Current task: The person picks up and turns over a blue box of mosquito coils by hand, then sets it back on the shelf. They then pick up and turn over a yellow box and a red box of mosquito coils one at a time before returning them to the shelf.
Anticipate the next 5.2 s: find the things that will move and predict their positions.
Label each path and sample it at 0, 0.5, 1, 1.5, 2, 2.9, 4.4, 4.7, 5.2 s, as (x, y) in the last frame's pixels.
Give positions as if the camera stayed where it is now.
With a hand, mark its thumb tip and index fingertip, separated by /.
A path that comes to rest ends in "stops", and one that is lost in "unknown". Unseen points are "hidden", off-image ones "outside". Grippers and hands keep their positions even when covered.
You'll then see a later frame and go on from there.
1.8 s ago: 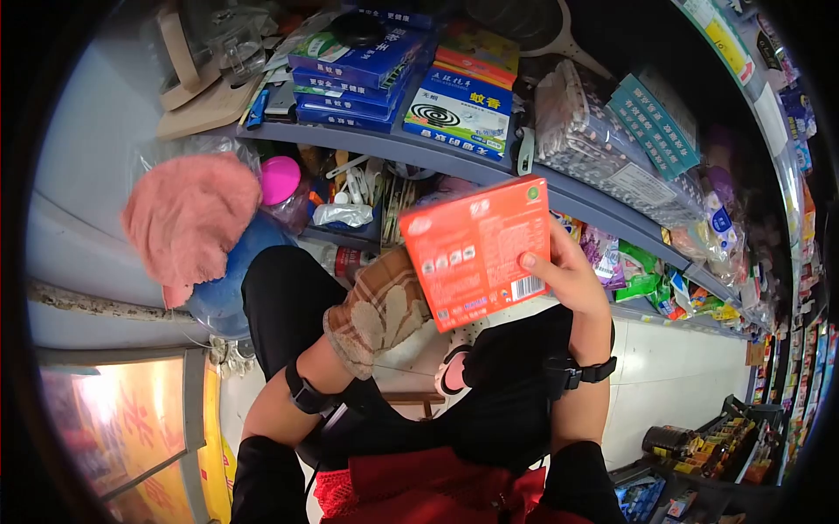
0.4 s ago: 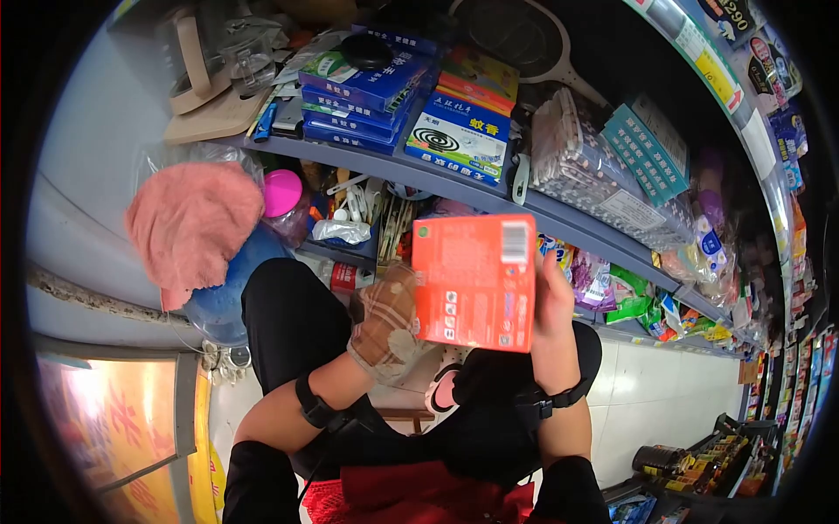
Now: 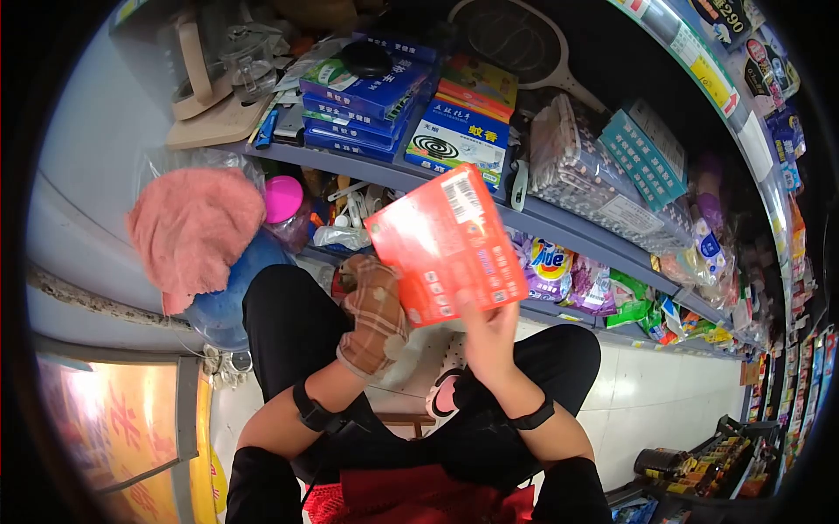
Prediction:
red and yellow mosquito coil box: (446, 245) (510, 260) (472, 305) (514, 255) (452, 239) (465, 151) stops
red and yellow mosquito coil box: (478, 83) (478, 83) (478, 83) (478, 83) (478, 83) (478, 83) (462, 92) (470, 93) (505, 158)
left hand: (405, 282)/(409, 271) (413, 279)/(432, 267) (414, 279)/(427, 268) (434, 264)/(438, 258) (366, 253)/(389, 231) (405, 287)/(420, 255) (411, 292)/(431, 257) (405, 291)/(425, 259) (407, 276)/(412, 241)
right hand: (457, 293)/(482, 252) (541, 257)/(547, 234) (501, 289)/(501, 255) (555, 257)/(549, 238) (485, 264)/(487, 234) (471, 95)/(491, 78) (438, 111)/(460, 90) (456, 111)/(474, 98) (472, 214)/(485, 143)

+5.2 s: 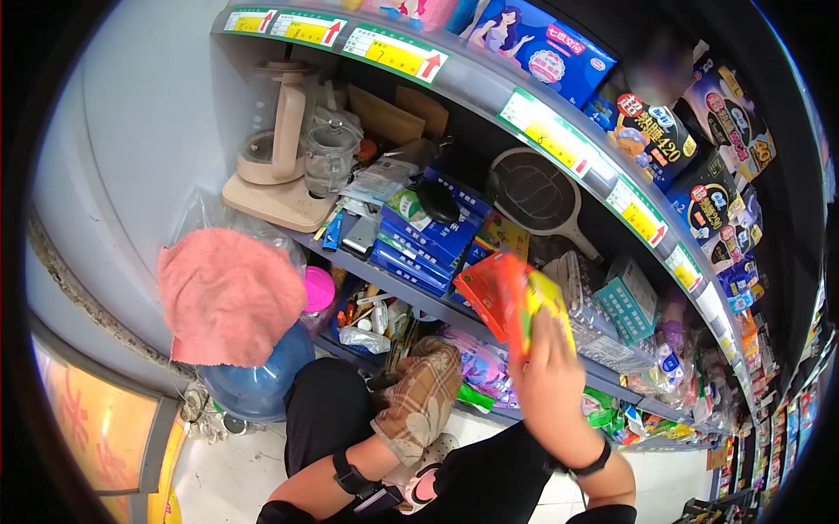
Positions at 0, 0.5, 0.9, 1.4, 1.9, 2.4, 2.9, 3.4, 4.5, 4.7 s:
red and yellow mosquito coil box: (541, 318) (453, 376) (426, 419) (429, 429) (443, 418) (437, 407) (440, 410) (453, 387) (467, 386) (446, 396)
left hand: (445, 389)/(450, 362) (445, 398)/(451, 364) (426, 383)/(444, 361) (424, 384)/(449, 367) (423, 376)/(444, 358) (420, 403)/(437, 376) (431, 390)/(456, 370) (450, 423)/(454, 383) (455, 403)/(462, 378) (442, 395)/(453, 376)
right hand: (517, 356)/(540, 315) (431, 434)/(460, 363) (410, 472)/(430, 401) (418, 484)/(427, 422) (427, 473)/(445, 407) (418, 462)/(447, 391) (423, 466)/(445, 398) (438, 441)/(459, 375) (509, 398)/(537, 369) (464, 426)/(505, 377)

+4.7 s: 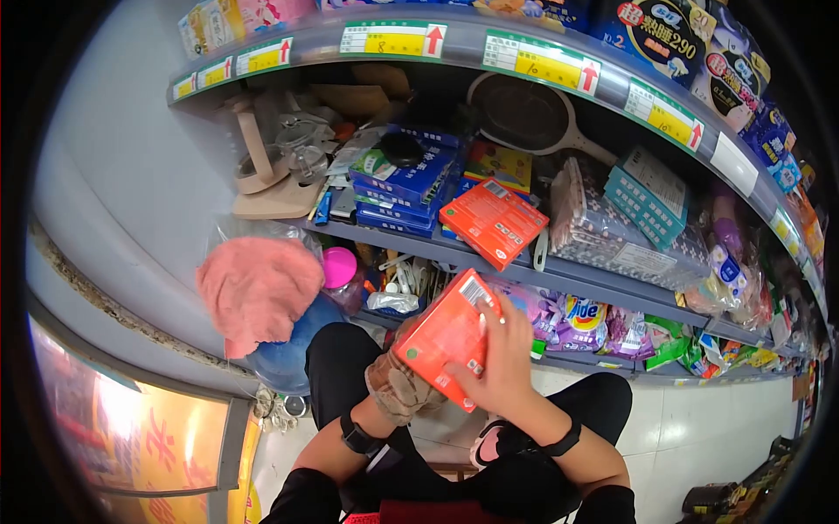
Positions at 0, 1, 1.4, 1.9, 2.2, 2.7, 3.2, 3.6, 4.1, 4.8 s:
red and yellow mosquito coil box: (450, 339) (454, 316) (427, 348) (482, 208) (486, 218) (493, 215) stops
red and yellow mosquito coil box: (498, 165) (498, 165) (498, 165) (498, 165) (498, 165) (498, 165) (505, 160) (533, 141) (457, 321) (418, 360)
left hand: (432, 336)/(452, 316) (432, 343)/(453, 313) (438, 362)/(460, 334) (474, 338)/(500, 329) (491, 360)/(508, 349) (494, 374)/(509, 365) (497, 380)/(509, 373) (500, 364)/(510, 357) (438, 320)/(470, 299) (416, 346)/(442, 319)
right hand: (450, 367)/(485, 305) (434, 375)/(465, 287) (414, 402)/(431, 310) (462, 235)/(484, 159) (464, 226)/(484, 174) (488, 146)/(491, 155) (519, 156)/(514, 152) (547, 132)/(550, 128) (499, 296)/(506, 266) (407, 417)/(440, 325)

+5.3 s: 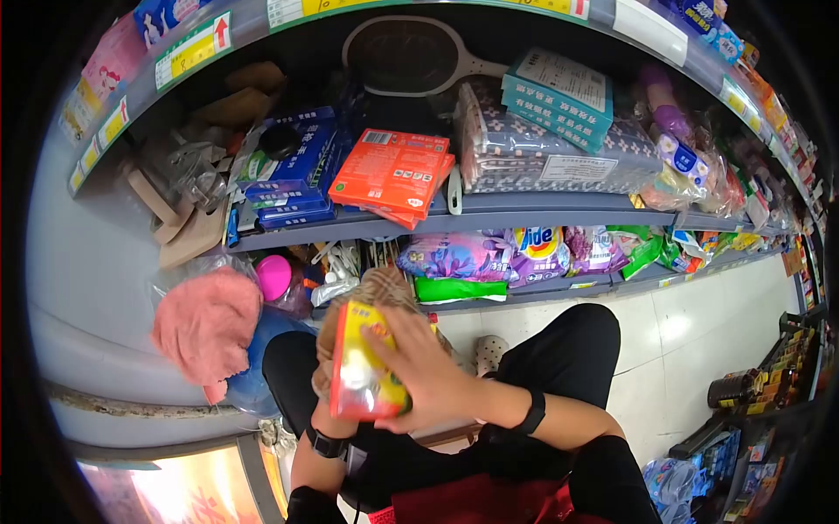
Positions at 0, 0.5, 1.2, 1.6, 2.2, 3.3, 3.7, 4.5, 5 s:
red and yellow mosquito coil box: (370, 362) (365, 373) (389, 321) (411, 354) (441, 334) (380, 369) (393, 330) (373, 361) (373, 364)
left hand: (357, 351)/(375, 313) (352, 348)/(367, 315) (372, 337)/(382, 301) (388, 355)/(402, 319) (426, 346)/(425, 309) (407, 354)/(422, 325) (397, 342)/(399, 301) unknown
right hand: (383, 412)/(367, 326) (379, 423)/(359, 334) (382, 379)/(408, 284) (406, 409)/(403, 308) (456, 333)/(432, 295) (371, 421)/(385, 321) (380, 392)/(402, 286) (364, 416)/(374, 314) (366, 421)/(372, 315)

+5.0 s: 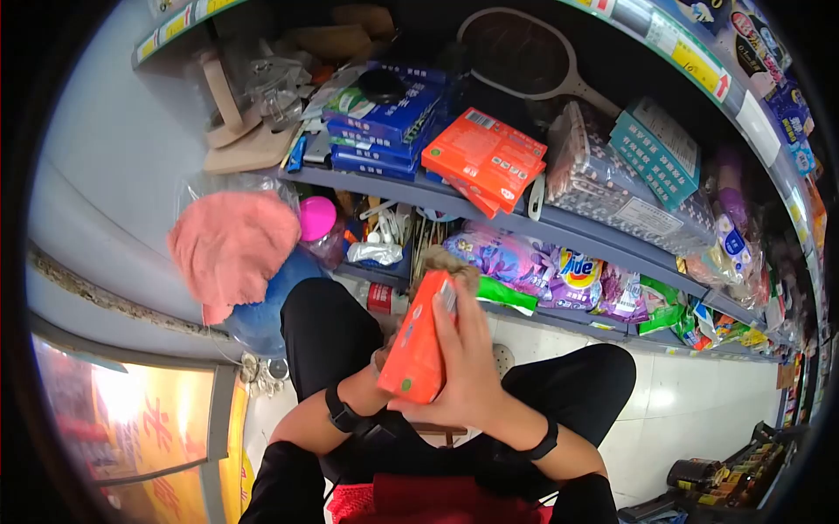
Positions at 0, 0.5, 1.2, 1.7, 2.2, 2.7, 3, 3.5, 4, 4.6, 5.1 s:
red and yellow mosquito coil box: (421, 338) (441, 326) (517, 307) (487, 281) (529, 177) (533, 94) (516, 103) (507, 114) (491, 107) (466, 92) (466, 92)
right hand: (394, 394)/(445, 288) (420, 397)/(439, 284) (543, 302)/(510, 255) (518, 288)/(526, 272) (584, 142)/(583, 147) (564, 83)/(584, 87) (528, 84)/(548, 79) (505, 97)/(522, 82) (462, 119)/(482, 99) (462, 173)/(482, 112) (470, 178)/(480, 129)

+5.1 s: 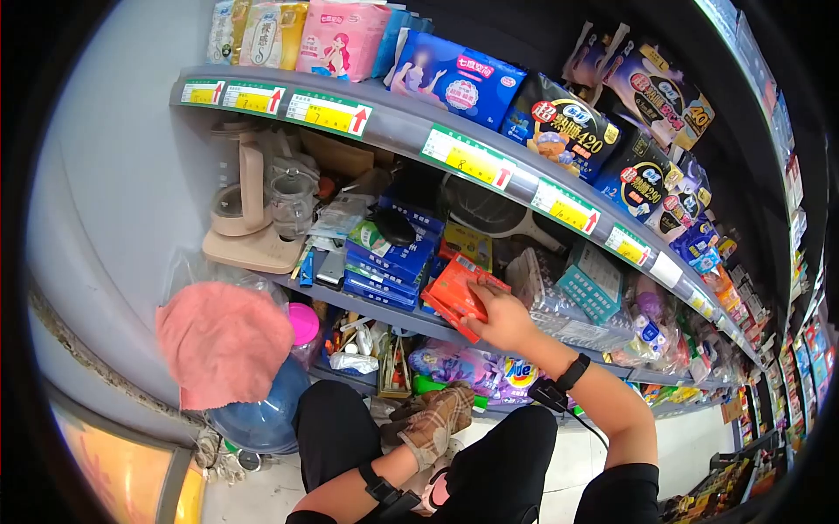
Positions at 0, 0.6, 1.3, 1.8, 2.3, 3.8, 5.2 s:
red and yellow mosquito coil box: (465, 293) (466, 362) (437, 412) (472, 342) (488, 240) (470, 241) (471, 240)
left hand: (449, 401)/(452, 397) (468, 398)/(469, 375) (420, 385)/(460, 380) (421, 390)/(446, 384) (423, 404)/(445, 403) (421, 411)/(438, 411) (420, 409)/(435, 407)
right hand: (468, 316)/(476, 279) (494, 328)/(493, 331) (446, 464)/(442, 377) (480, 397)/(482, 309) (488, 266)/(485, 209) (472, 259)/(462, 217) (472, 260)/(463, 218)

